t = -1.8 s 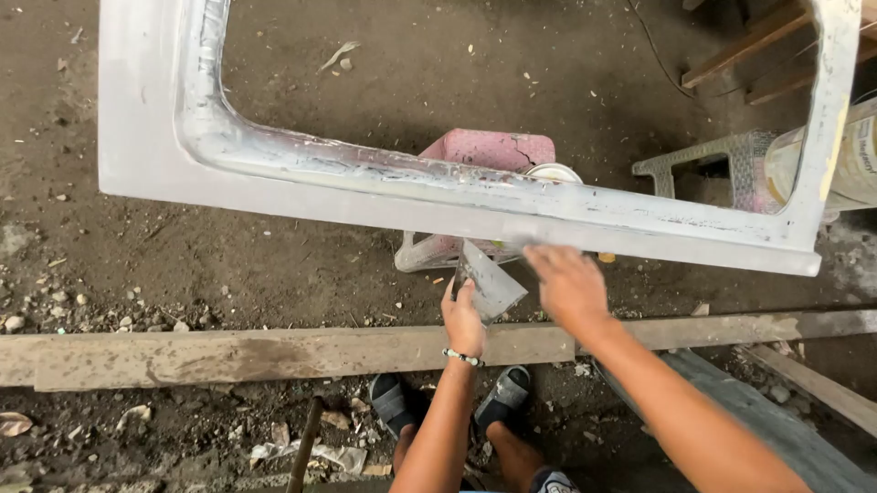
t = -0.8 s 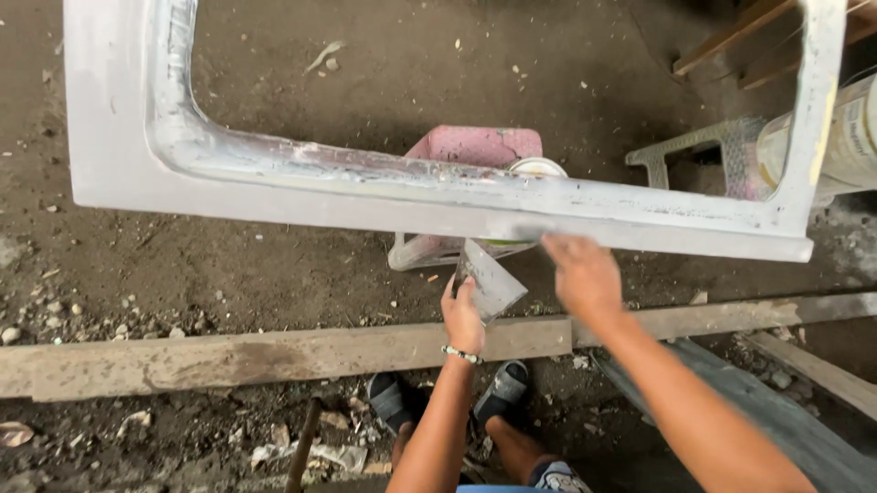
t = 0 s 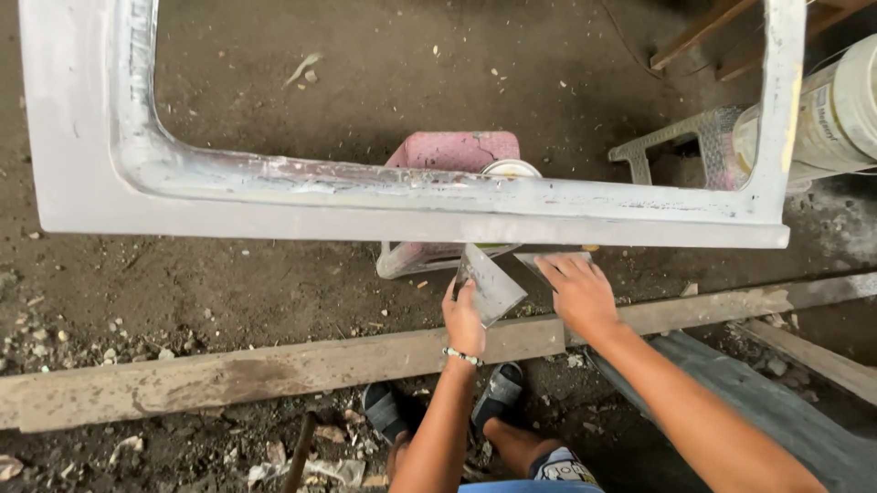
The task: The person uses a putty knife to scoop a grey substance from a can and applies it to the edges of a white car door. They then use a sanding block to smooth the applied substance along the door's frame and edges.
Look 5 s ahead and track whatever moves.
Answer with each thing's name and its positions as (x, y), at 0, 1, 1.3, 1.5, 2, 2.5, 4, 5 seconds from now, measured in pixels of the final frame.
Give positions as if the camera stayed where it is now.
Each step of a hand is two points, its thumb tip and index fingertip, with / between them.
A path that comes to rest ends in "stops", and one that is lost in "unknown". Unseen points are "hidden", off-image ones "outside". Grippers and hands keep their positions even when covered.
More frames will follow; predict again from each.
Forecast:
light grey metal putty scraper: (488, 286) (494, 287) (497, 285) (497, 292) (484, 330) (424, 374) outside outside
dark metal putty scraper: (550, 262) (566, 261) (579, 223) (576, 263) (543, 337) (493, 405) outside outside
left hand: (469, 282)/(475, 270) (475, 284)/(480, 276) (479, 281)/(480, 269) (478, 289)/(481, 278) (459, 314)/(465, 307) (382, 348)/(395, 335) outside outside
right hand: (561, 292)/(539, 257) (587, 282)/(555, 257) (600, 248)/(580, 218) (598, 282)/(553, 258) (551, 349)/(549, 323) (505, 419)/(507, 386) outside outside

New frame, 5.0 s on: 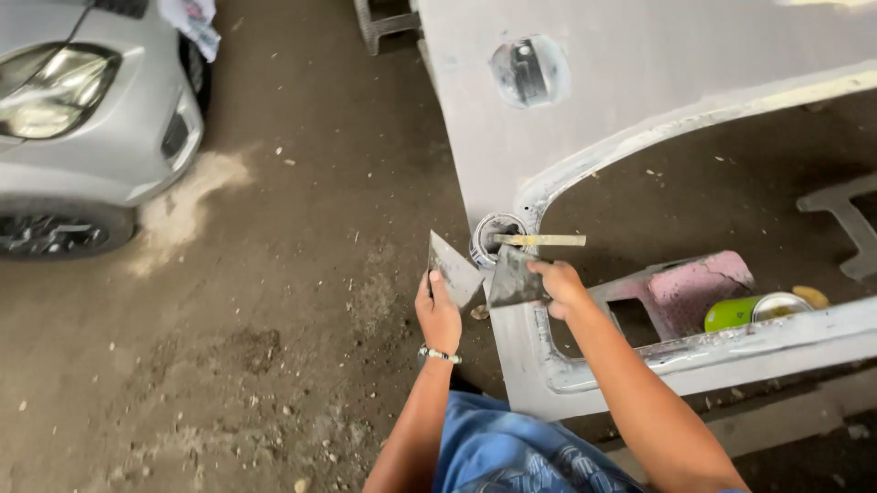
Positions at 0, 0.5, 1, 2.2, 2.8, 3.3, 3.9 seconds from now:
light grey metal putty scraper: (451, 271) (443, 266) (446, 252) (458, 241) (456, 251) (446, 260) (433, 250)
dark metal putty scraper: (515, 277) (533, 316) (518, 305) (440, 254) (435, 255) stops
left hand: (434, 273)/(444, 270) (418, 257)/(433, 254) (429, 245)/(436, 236) (448, 202)/(482, 238) (443, 224)/(476, 252) (433, 245)/(461, 269) (425, 233)/(465, 257)
right hand: (532, 259)/(536, 261) (547, 297)/(544, 295) (536, 300)/(533, 294) (433, 287)/(448, 245) (426, 285)/(450, 244) (431, 291)/(453, 255) (425, 285)/(446, 249)

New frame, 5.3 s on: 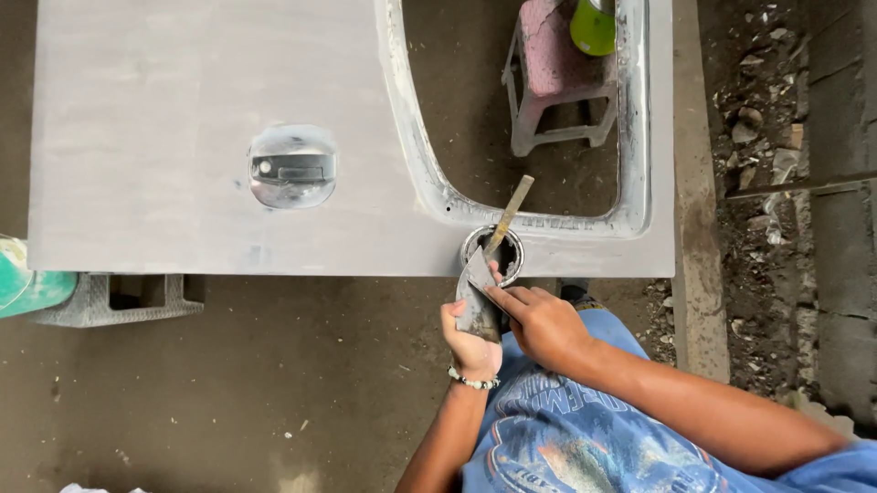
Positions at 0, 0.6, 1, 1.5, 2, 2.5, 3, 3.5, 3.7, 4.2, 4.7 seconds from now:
light grey metal putty scraper: (477, 299) (480, 303) (488, 308) (484, 308) (490, 311) (472, 303) (462, 306) (467, 307) (470, 309) (474, 309) (471, 327)
dark metal putty scraper: (493, 300) (494, 298) (501, 294) (497, 293) (501, 293) (491, 314) (489, 325) (495, 322) (493, 316) (490, 304) (485, 317)
left hand: (456, 300)/(488, 266) (468, 308)/(488, 275) (478, 312)/(492, 285) (470, 315)/(491, 286) (477, 314)/(486, 268) (450, 307)/(480, 266) (434, 308)/(462, 263) (442, 308)/(470, 264) (444, 311)/(476, 267) (451, 315)/(477, 274) (450, 327)/(468, 289)
right hand: (516, 320)/(488, 289) (515, 316)/(490, 284) (514, 304)/(488, 269) (515, 313)/(490, 276) (510, 300)/(495, 272) (515, 333)/(487, 303) (520, 344)/(492, 316) (527, 346)/(495, 312) (521, 335)/(492, 304) (517, 326)/(489, 290) (515, 339)/(486, 313)

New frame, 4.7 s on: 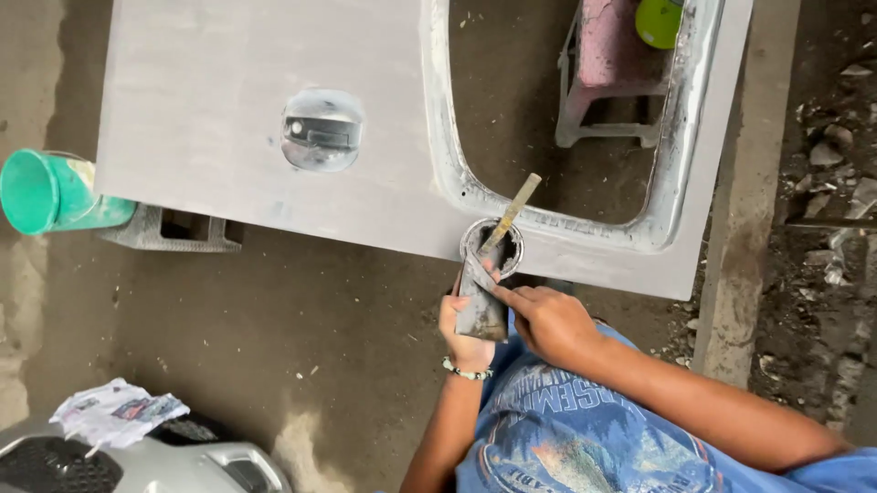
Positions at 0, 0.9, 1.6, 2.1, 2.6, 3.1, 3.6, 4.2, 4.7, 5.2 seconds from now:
light grey metal putty scraper: (478, 299) (489, 309) (478, 320) (471, 310) (480, 303) (480, 295) (494, 307) (485, 285) (460, 294) (480, 284)
dark metal putty scraper: (493, 290) (504, 281) (552, 289) (524, 299) (491, 327) (493, 322) (507, 292) (516, 297) (517, 276) (514, 293)
left hand: (458, 296)/(482, 260) (467, 308)/(486, 266) (454, 315)/(476, 275) (441, 299)/(475, 264) (446, 280)/(491, 261) (435, 269)/(490, 254) (524, 341)/(473, 267) (499, 329)/(490, 282) (445, 311)/(436, 288) (513, 311)/(500, 279)
right hand: (520, 316)/(494, 287) (522, 298)/(497, 268) (553, 272)/(552, 264) (540, 312)/(516, 289) (522, 342)/(484, 305) (518, 345)/(482, 312) (513, 305)/(495, 278) (510, 288)/(499, 277) (524, 288)/(513, 258) (510, 300)/(499, 288)

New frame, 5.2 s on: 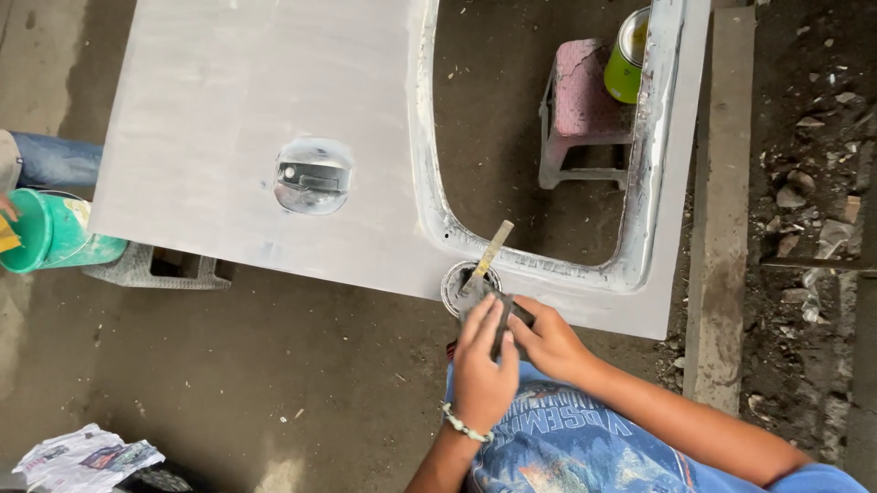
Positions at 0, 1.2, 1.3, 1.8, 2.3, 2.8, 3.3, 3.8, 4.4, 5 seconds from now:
dark metal putty scraper: (510, 315) (494, 312) (494, 329) (491, 307) (480, 315) (482, 317) (484, 316) (487, 291) (485, 293) (495, 289)
left hand: (507, 332)/(496, 301) (447, 305)/(475, 279) (445, 305)/(465, 273) (467, 316)/(480, 287) (456, 301)/(472, 281) (443, 290)/(466, 269) (442, 295)/(473, 273) (454, 301)/(481, 280) (459, 299)/(484, 282) (469, 287)/(497, 272)
right hand: (505, 321)/(496, 309) (510, 333)/(489, 299) (513, 346)/(486, 308) (508, 328)/(484, 286) (499, 343)/(472, 309) (500, 338)/(473, 300) (505, 344)/(472, 306) (499, 311)/(476, 272) (498, 309)/(475, 271) (506, 304)/(485, 262)

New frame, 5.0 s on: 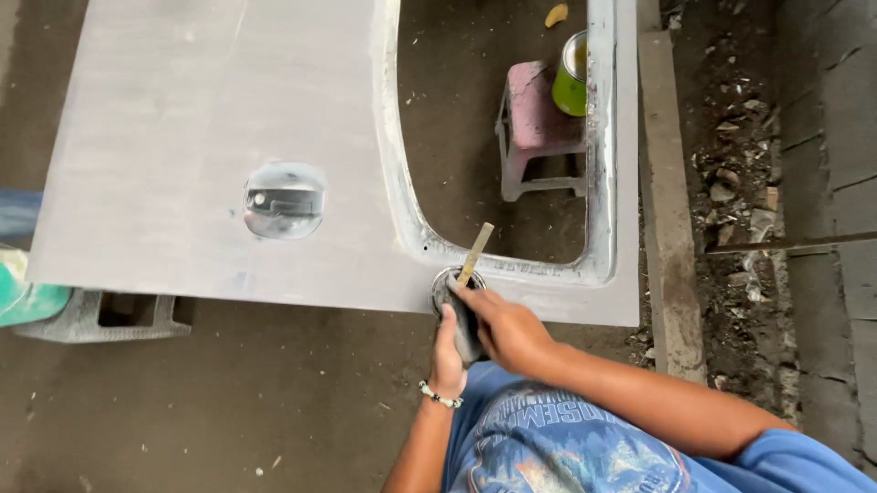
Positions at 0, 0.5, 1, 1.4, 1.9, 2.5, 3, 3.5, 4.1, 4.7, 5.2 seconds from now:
light grey metal putty scraper: (462, 319) (469, 315) (465, 314) (467, 308) (457, 334) (461, 344) (443, 332) (437, 351) (448, 359) (460, 359) (460, 361)
dark metal putty scraper: (471, 308) (480, 300) (485, 292) (506, 303) (462, 379) (462, 317) (478, 296) (469, 310) (470, 301) (467, 307) (517, 298)
left hand: (444, 310)/(470, 292) (463, 300)/(474, 279) (456, 306)/(468, 287) (450, 301)/(447, 286) (443, 305)/(475, 298) (463, 318)/(486, 331) (439, 307)/(477, 295) (440, 314)/(465, 286) (448, 316)/(467, 291) (440, 313)/(461, 288) (450, 316)/(479, 304)
right hand: (483, 322)/(459, 283) (490, 310)/(474, 274) (494, 298)/(484, 265) (509, 302)/(495, 282) (482, 392)/(442, 376) (492, 340)/(461, 305) (515, 321)/(491, 289) (499, 341)/(472, 303) (499, 330)/(474, 296) (494, 330)/(469, 302) (520, 289)/(516, 280)

